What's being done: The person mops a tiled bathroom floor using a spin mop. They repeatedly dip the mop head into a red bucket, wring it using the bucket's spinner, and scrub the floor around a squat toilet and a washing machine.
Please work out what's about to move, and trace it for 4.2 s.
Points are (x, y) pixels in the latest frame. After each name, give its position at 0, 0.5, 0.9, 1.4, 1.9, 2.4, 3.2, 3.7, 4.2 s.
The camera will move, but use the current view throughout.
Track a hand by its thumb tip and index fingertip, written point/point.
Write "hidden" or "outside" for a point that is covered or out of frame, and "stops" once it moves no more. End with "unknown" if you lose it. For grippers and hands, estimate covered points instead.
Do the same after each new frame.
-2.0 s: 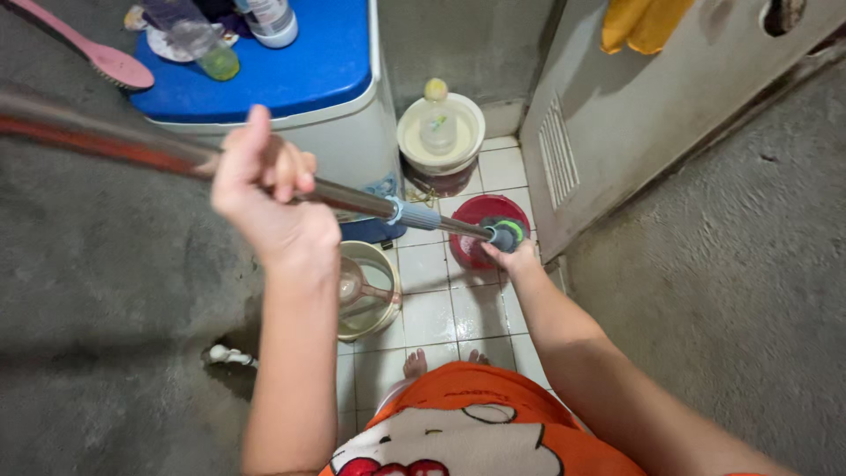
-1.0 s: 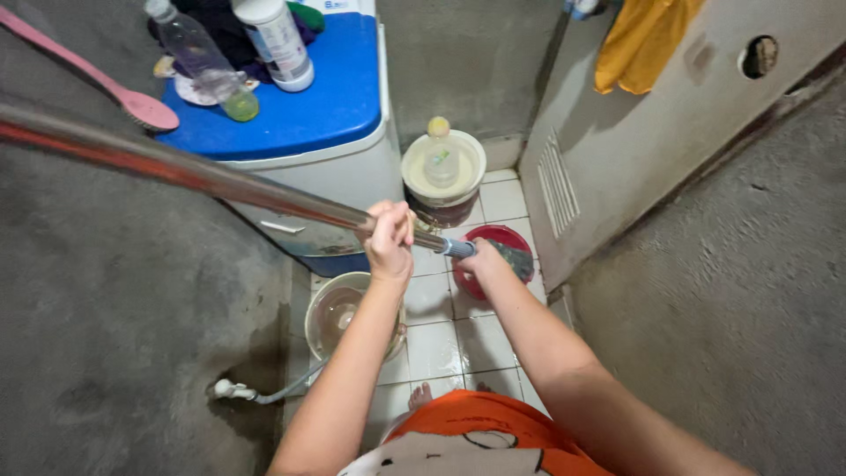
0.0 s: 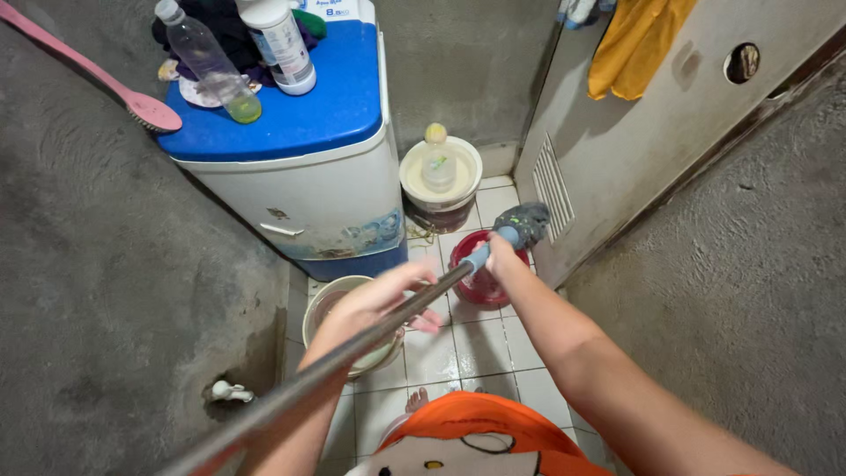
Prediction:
mop with metal handle and grey head: (443, 283) (445, 289) (448, 298) (451, 301) (456, 306) (457, 303) (458, 301) (450, 315) (454, 322)
left hand: (435, 281)/(440, 286) (435, 305)/(445, 297) (444, 309)/(454, 308) (439, 323)/(457, 294) (453, 325)/(468, 290) (445, 329)/(462, 295) (469, 290)/(469, 294) (436, 349)/(439, 309) (431, 361)/(440, 307)
right hand: (488, 228)/(484, 235) (484, 248)/(479, 255) (494, 244)/(490, 252) (481, 249)/(471, 258) (506, 240)/(495, 235) (484, 249)/(487, 253) (486, 243)/(489, 247) (474, 263)/(475, 266) (475, 269)/(476, 273)

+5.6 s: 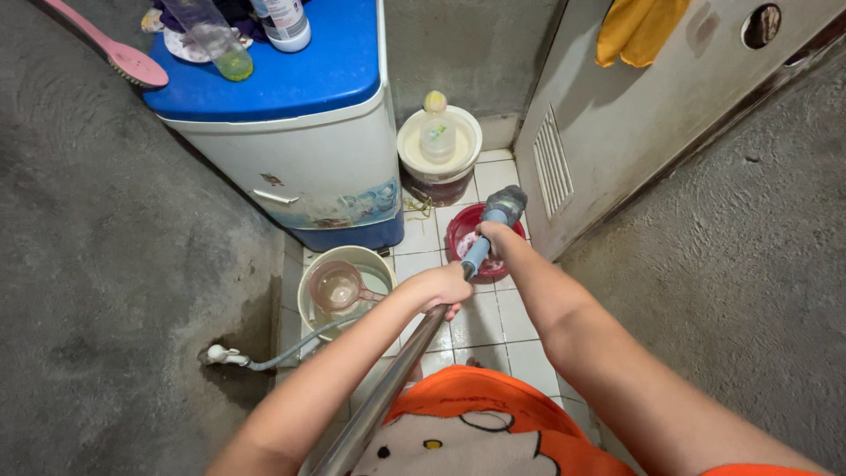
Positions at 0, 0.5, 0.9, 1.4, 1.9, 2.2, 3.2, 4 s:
mop with metal handle and grey head: (452, 291) (459, 297) (456, 289) (451, 278) (456, 277) (456, 280) (459, 286) (456, 270)
left hand: (465, 292)/(464, 292) (471, 295)/(464, 275) (467, 289)/(458, 273) (470, 270)/(473, 260) (469, 278)/(471, 267) (457, 292)/(450, 248) (459, 300)/(460, 246) (468, 266)/(453, 258)
right hand: (473, 230)/(473, 237) (480, 226)/(479, 236) (483, 217)/(478, 229) (505, 202)/(488, 210) (498, 199)/(498, 204) (483, 206)/(487, 210) (478, 221)/(479, 229) (468, 214)/(467, 224)

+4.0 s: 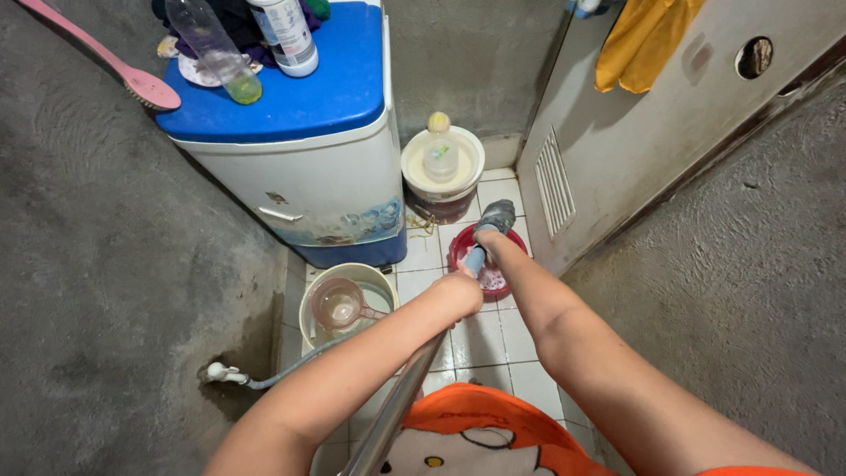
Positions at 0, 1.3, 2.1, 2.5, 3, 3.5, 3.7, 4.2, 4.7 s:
mop with metal handle and grey head: (457, 291) (453, 273) (443, 247) (434, 237) (420, 220) (418, 192) (415, 199) (409, 241) (413, 271)
left hand: (469, 288)/(454, 279) (464, 276)/(457, 206) (467, 264)/(466, 265) (443, 242)/(431, 271) (422, 180)/(413, 210) (425, 149)/(416, 170) (433, 165)/(426, 177) (433, 158)/(423, 180) (428, 243)/(423, 263)
right hand: (470, 235)/(468, 244) (467, 241)/(463, 248) (469, 212)/(466, 218) (487, 211)/(474, 211) (468, 197)/(458, 177) (419, 214)/(417, 187) (414, 220)/(412, 189) (395, 224)/(391, 199) (406, 257)/(408, 244)

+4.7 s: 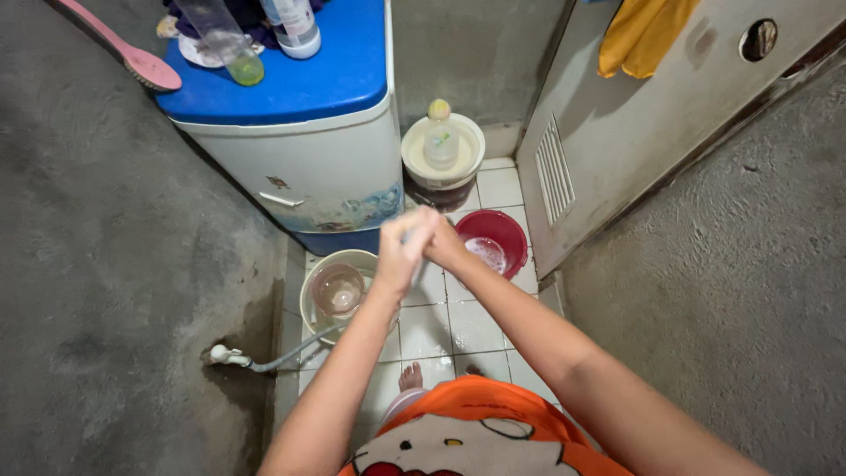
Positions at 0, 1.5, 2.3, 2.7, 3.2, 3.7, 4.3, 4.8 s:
mop with metal handle and grey head: (418, 251) (512, 194) (465, 224) (428, 240) (431, 256) (448, 317) (483, 361) (487, 334)
red plastic bucket: (488, 246) (488, 246) (488, 246) (488, 246) (488, 246) (488, 246) (500, 251) (506, 214)
left hand: (434, 220)/(430, 241) (532, 215)/(526, 220) (478, 239)/(474, 250) (457, 244)/(454, 254) (446, 232)/(442, 255) (437, 269)/(439, 324) (496, 416)/(488, 430) (491, 374)/(485, 394)
right hand: (410, 240)/(412, 226) (502, 211)/(502, 197) (447, 252)/(451, 245) (420, 266)/(421, 256) (412, 271)/(412, 266) (423, 326)/(427, 325) (462, 347)/(473, 354) (469, 317)/(485, 325)

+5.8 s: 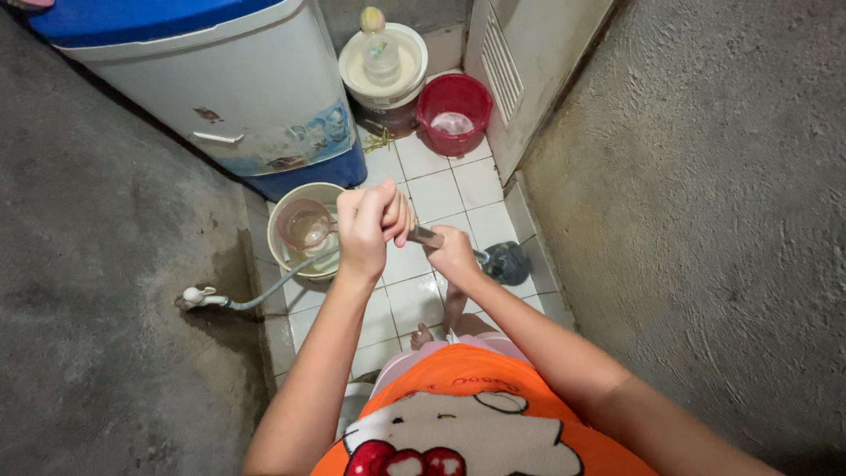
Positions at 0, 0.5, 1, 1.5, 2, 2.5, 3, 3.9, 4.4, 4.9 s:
mop with metal handle and grey head: (434, 239) (402, 213) (395, 209) (425, 216) (443, 244) (457, 211) (472, 184) (533, 309) (483, 271) (439, 254)
left hand: (386, 180)/(378, 230) (409, 208)/(407, 228) (402, 209)/(404, 233) (430, 147)/(431, 186) (408, 102)/(417, 150) (471, 166)/(477, 204) (483, 115)/(488, 166) (531, 216)/(518, 249) (469, 167)/(456, 207) (471, 209)/(454, 238)
right hand: (425, 238)/(432, 244) (389, 224)/(396, 220) (385, 215)/(400, 218) (396, 212)/(397, 198) (418, 228)/(430, 240) (433, 203)/(433, 185) (455, 185)/(455, 180) (518, 306)/(521, 301) (473, 260)/(475, 258) (422, 223)/(425, 211)

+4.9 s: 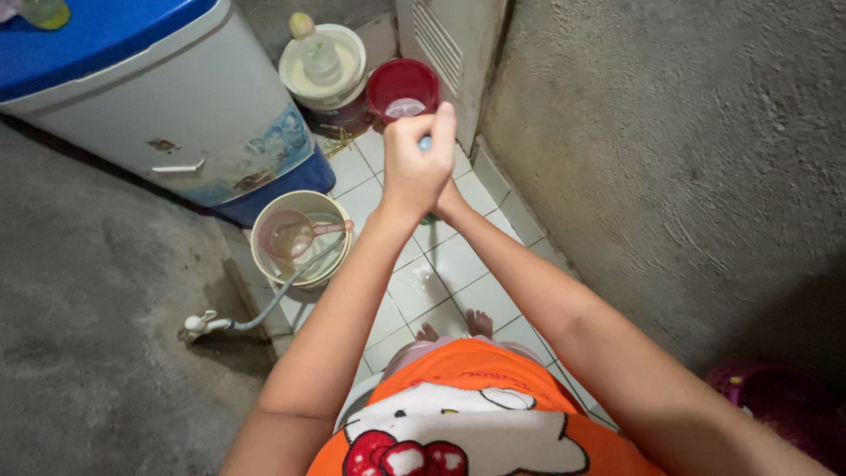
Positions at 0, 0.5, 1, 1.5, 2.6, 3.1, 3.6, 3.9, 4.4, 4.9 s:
mop with metal handle and grey head: (428, 185) (409, 197) (397, 201) (463, 214) (560, 285) (484, 227) (410, 227) (402, 225) (382, 213) (430, 199)
left hand: (447, 106)/(438, 143) (427, 120)/(425, 157) (358, 80)/(376, 145) (438, 83)/(441, 142) (565, 185)/(555, 219) (488, 140)/(491, 196) (449, 184)/(447, 215) (450, 169)/(456, 194) (336, 107)/(369, 147) (388, 64)/(409, 119)
right hand: (404, 174)/(404, 163) (374, 195)/(380, 187) (384, 202)/(394, 210) (444, 217)/(456, 229) (540, 286)/(547, 291) (460, 221)/(461, 219) (389, 222)/(395, 215) (385, 213)/(404, 215) (361, 210)/(364, 210) (409, 200)/(421, 208)

